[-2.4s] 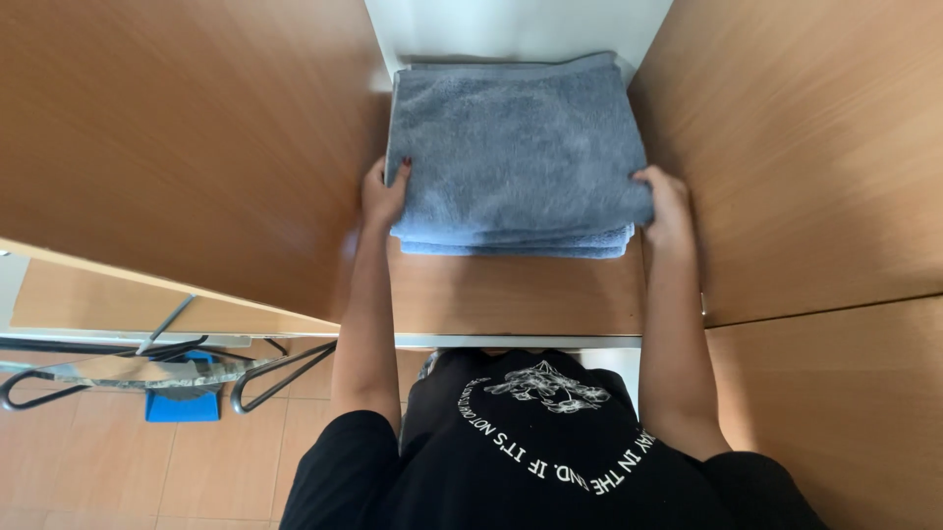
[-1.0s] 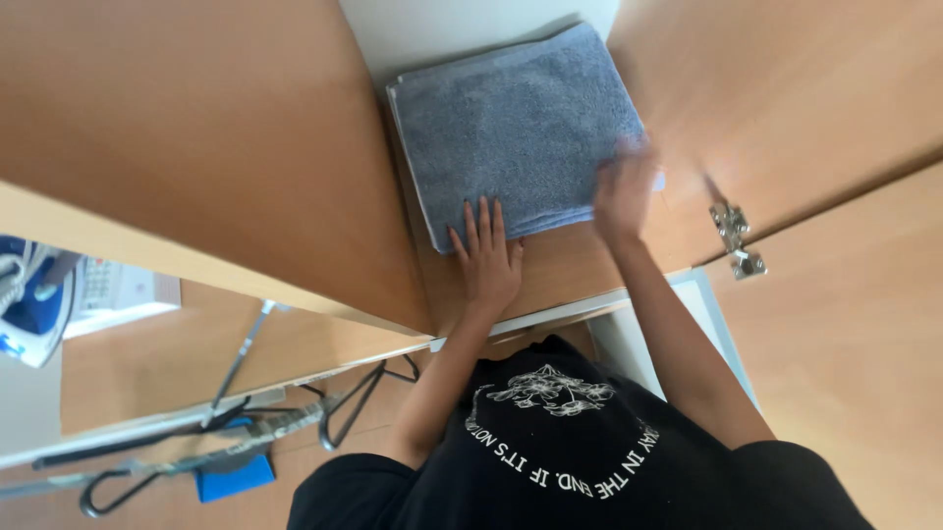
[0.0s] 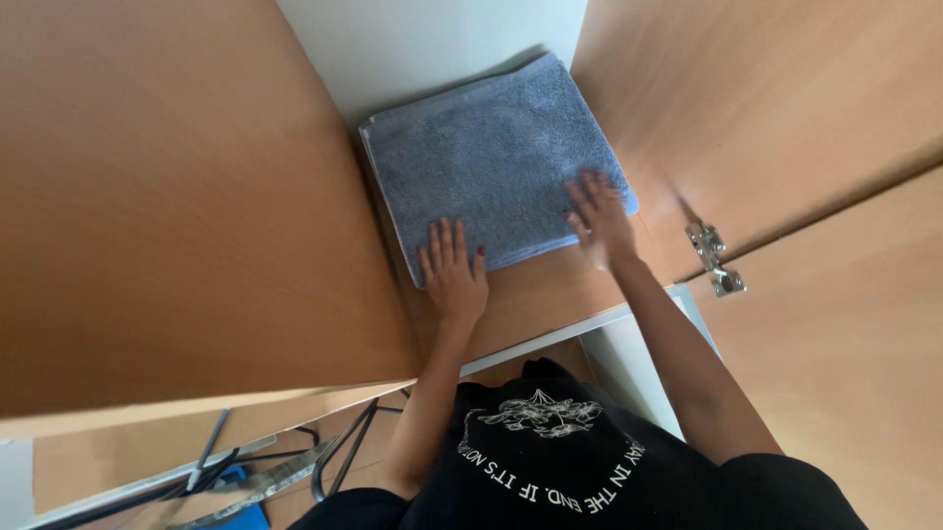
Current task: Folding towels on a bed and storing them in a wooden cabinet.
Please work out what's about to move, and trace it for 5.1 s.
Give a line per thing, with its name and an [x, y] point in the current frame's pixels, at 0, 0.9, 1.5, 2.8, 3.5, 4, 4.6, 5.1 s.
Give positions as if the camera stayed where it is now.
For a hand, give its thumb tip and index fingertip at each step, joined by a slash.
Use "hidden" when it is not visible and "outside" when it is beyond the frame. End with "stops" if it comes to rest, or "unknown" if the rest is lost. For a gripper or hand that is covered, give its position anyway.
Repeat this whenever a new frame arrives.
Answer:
left hand: [479, 250]/[455, 221] [480, 161]/[466, 128] [423, 122]/[400, 103] [441, 177]/[407, 160] [511, 288]/[471, 259] [581, 377]/[570, 325] outside/[673, 529] outside
right hand: [561, 218]/[560, 184] [501, 143]/[494, 116] [497, 107]/[496, 79] [568, 144]/[584, 113] [614, 236]/[652, 210] [590, 374]/[628, 351] outside outside

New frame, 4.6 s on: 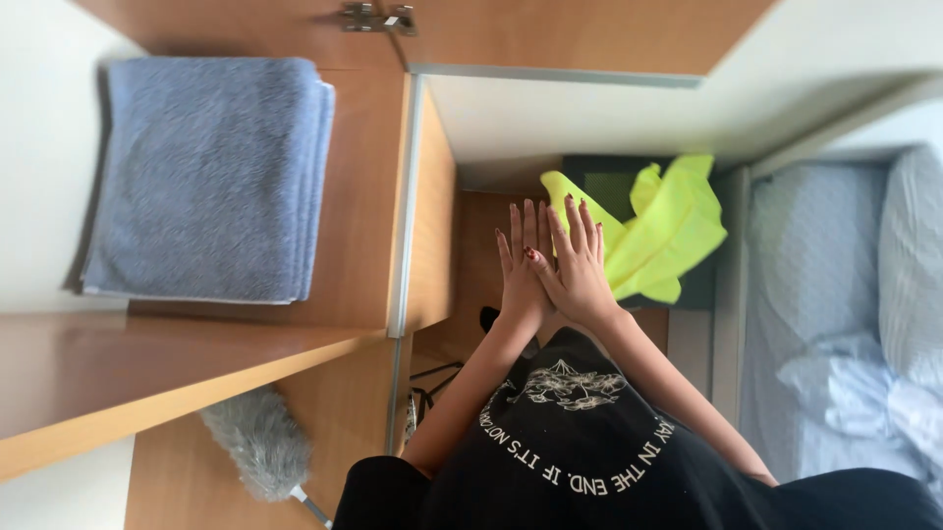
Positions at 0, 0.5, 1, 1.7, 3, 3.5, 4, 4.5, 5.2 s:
left hand: [571, 257]/[542, 208] [768, 456]/[782, 397] outside outside outside outside outside outside outside
right hand: [534, 255]/[554, 207] [745, 435]/[800, 410] outside outside outside outside outside outside outside

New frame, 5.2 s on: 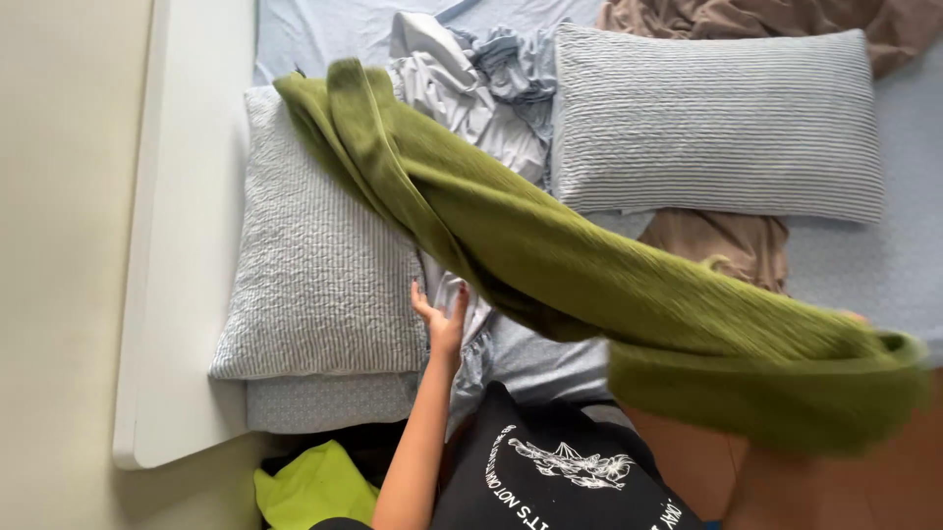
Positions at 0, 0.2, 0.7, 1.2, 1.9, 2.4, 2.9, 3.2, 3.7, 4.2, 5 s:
olive green towel: [604, 280] [691, 339] [836, 412] outside [894, 254] [885, 248] [787, 254] [864, 206] [916, 118] [861, 224] [761, 207]
left hand: [472, 292]/[420, 282] [551, 286]/[516, 277] [715, 358]/[641, 342] [874, 329]/[882, 321] [884, 382]/[877, 307] [788, 333]/[802, 309] [686, 340]/[684, 333] [860, 155]/[862, 148] [769, 245]/[777, 215] [749, 277]/[746, 282] [659, 366]/[650, 340]
right hand: [658, 335]/[687, 299] [727, 367]/[761, 336] outside outside outside outside [836, 419]/[824, 410] outside outside [927, 300]/[924, 288] [834, 412]/[827, 408]

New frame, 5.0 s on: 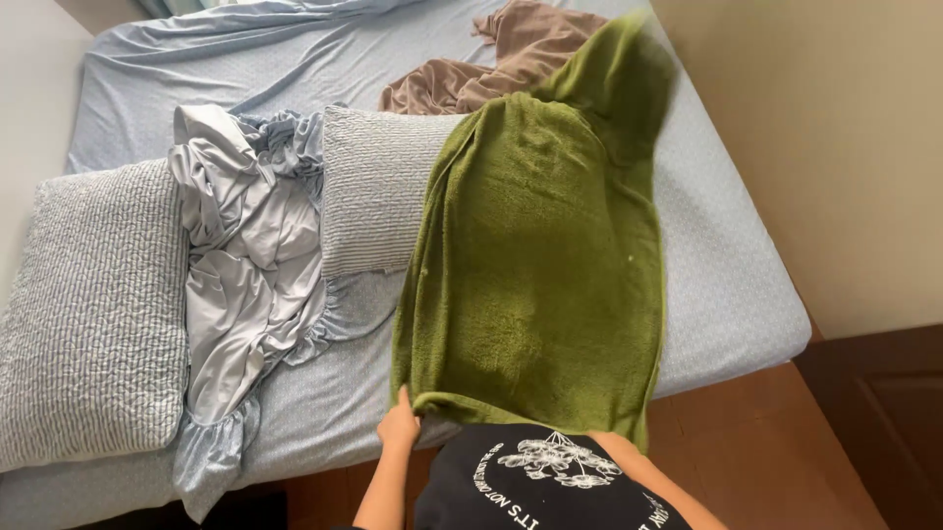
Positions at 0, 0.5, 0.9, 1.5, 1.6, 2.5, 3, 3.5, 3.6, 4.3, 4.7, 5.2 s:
olive green towel: [538, 243] [541, 200] [532, 255] [553, 232] [553, 228] [567, 281] [600, 267] [593, 241] [593, 238] [591, 233] [582, 238] [581, 226]
left hand: [410, 403]/[407, 378] [319, 264]/[305, 242] [378, 439]/[385, 431] [355, 318]/[350, 316] [337, 308]/[330, 309] [173, 425]/[205, 399] [487, 302]/[523, 321] [572, 304]/[597, 283] [574, 316]/[592, 264] [550, 304]/[561, 260] [547, 347]/[528, 310] [502, 383]/[506, 377]
right hand: [588, 433]/[588, 429] [694, 242]/[722, 254] [631, 459]/[628, 442] [690, 332]/[702, 328] [721, 324]/[731, 318] [929, 441]/[931, 446] [679, 443]/[646, 451] [599, 373]/[596, 363] [598, 361]/[598, 352] [585, 342]/[585, 324] [617, 314]/[616, 306] [673, 308]/[679, 301]

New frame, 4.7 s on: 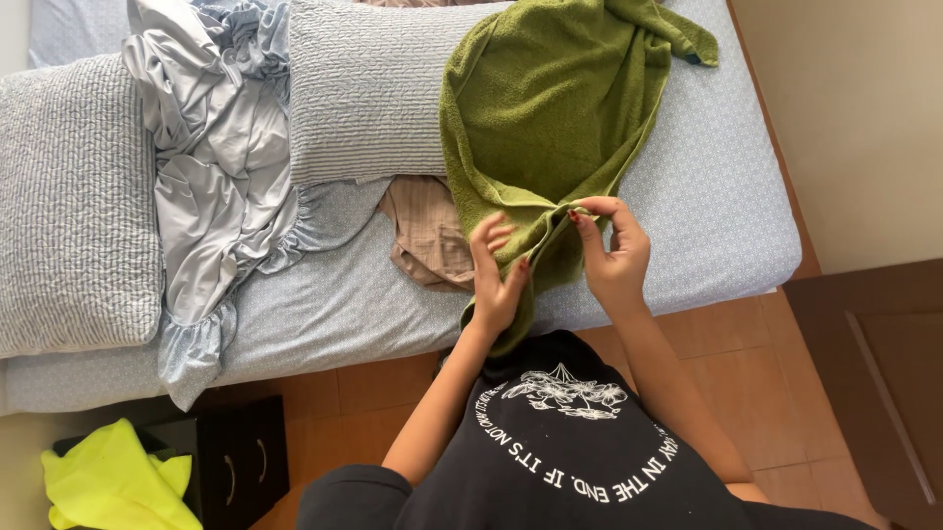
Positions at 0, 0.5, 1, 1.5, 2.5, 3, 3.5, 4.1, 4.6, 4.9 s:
olive green towel: [548, 130] [559, 127] [564, 127] [603, 136] [578, 143] outside [559, 139] [541, 180] [531, 197] [528, 200]
left hand: [506, 252]/[490, 215] [476, 302]/[481, 296] [440, 242]/[435, 209] [463, 232]/[481, 205] [472, 227]/[478, 234] outside [421, 262]/[428, 245] [420, 284]/[421, 273] [486, 318]/[475, 329] [515, 334]/[511, 342]
right hand: [579, 215]/[579, 207] [639, 208]/[646, 200] [734, 193]/[743, 189] [777, 258]/[775, 257] [650, 290]/[641, 300] outside [588, 335]/[584, 323] [566, 355]/[562, 347] [535, 353]/[531, 338] [533, 356]/[526, 345]

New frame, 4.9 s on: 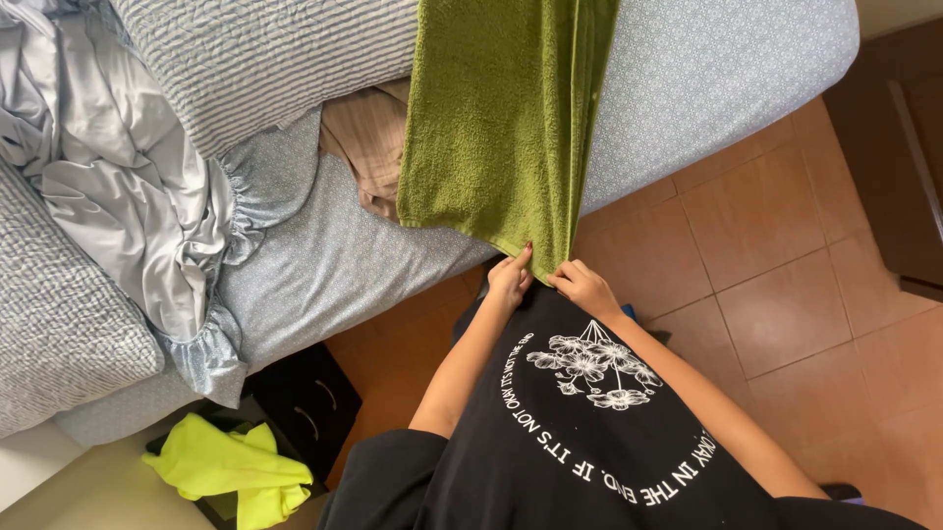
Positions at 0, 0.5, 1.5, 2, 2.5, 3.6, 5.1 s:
olive green towel: [504, 88] [506, 61] [509, 68] [513, 67] [506, 69] [497, 96] [414, 94]
left hand: [528, 249]/[526, 257] [515, 247]/[525, 246] [521, 282]/[524, 277] [482, 320]/[485, 310] [434, 339]/[437, 327] [323, 451]/[321, 427] [162, 311]/[153, 286]
right hand: [558, 286]/[548, 277] [547, 285]/[540, 274] [548, 166]/[571, 143] [562, 123]/[569, 137] [577, 88]/[578, 96] [580, 77]/[594, 80] [788, 41]/[750, 27]

